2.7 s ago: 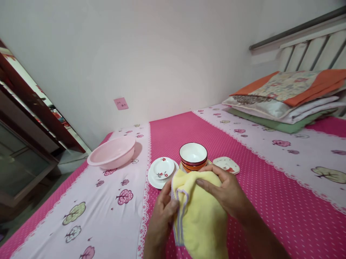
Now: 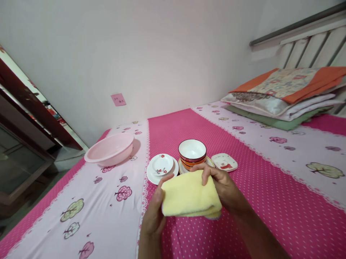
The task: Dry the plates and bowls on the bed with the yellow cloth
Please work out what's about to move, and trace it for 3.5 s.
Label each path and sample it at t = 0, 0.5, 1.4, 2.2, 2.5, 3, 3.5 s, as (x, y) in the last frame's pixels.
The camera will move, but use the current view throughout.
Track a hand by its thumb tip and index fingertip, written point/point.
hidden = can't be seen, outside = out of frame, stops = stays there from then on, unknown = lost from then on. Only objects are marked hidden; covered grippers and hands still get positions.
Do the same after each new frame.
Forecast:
yellow cloth: (190, 196) (179, 200) (157, 159) (159, 163) stops
left hand: (166, 187)/(174, 179) (170, 191)/(168, 182) (141, 185)/(143, 182) unknown
right hand: (199, 177)/(205, 185) (186, 194)/(181, 180) (155, 170)/(154, 167) (210, 238)/(205, 229) unknown

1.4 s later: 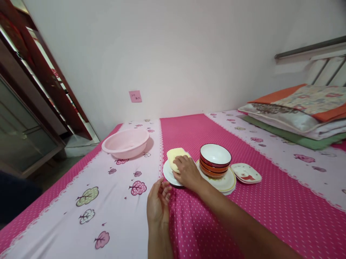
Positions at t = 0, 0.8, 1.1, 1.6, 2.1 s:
right hand: (174, 168)/(173, 164) (233, 249)/(223, 239) unknown

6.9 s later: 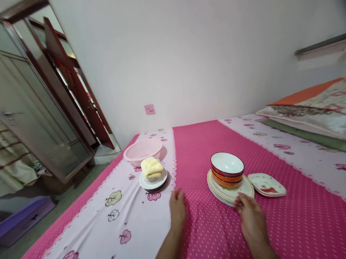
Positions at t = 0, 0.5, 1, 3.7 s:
red bowl with white inside: (227, 165) (225, 166) (224, 167) (132, 199)
stack of cream plates: (230, 191) (230, 191) (230, 192) (145, 224)
stack of orange bowls: (227, 181) (226, 182) (225, 183) (140, 214)

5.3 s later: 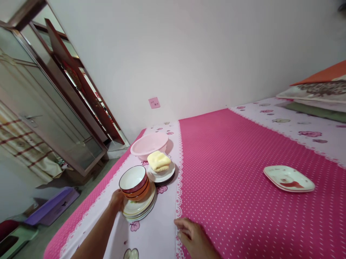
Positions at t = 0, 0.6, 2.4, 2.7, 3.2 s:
small square dishes with red pattern: (289, 179) (289, 179) (192, 192) (164, 201) (163, 195)
right hand: (179, 234)/(173, 223) (179, 234)/(173, 223) (186, 202)/(182, 204) (188, 209)/(184, 207) (187, 211)/(184, 209)

